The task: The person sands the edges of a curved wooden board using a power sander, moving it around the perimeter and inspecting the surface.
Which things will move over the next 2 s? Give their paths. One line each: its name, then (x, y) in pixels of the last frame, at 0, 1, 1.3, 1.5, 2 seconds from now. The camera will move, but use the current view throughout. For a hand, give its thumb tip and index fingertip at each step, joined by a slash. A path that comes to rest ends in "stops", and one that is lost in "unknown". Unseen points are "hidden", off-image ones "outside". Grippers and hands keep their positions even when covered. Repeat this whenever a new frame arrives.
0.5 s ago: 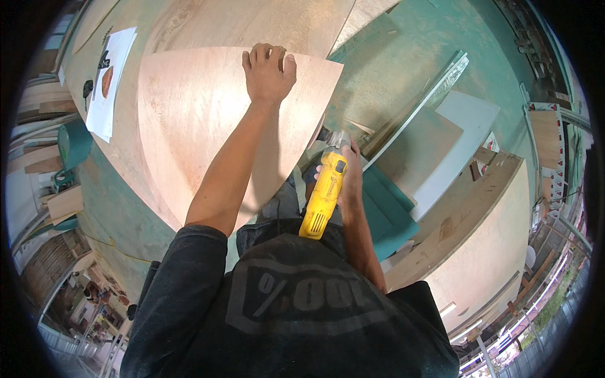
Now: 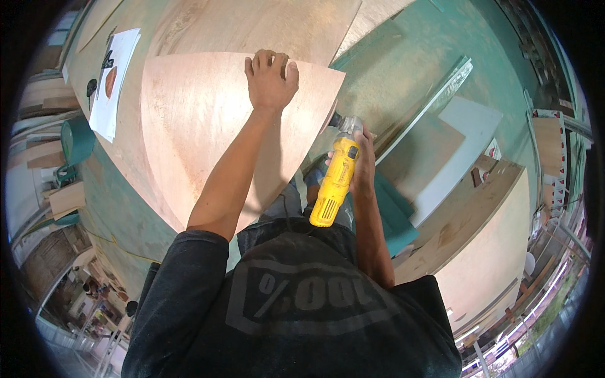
yellow power sander: (337, 172) (337, 174) (336, 178) (334, 180) (346, 157)
right hand: (360, 133)/(356, 122) (357, 136)/(353, 128) (358, 139)/(355, 130) (357, 141)/(353, 131) (367, 116)/(363, 108)

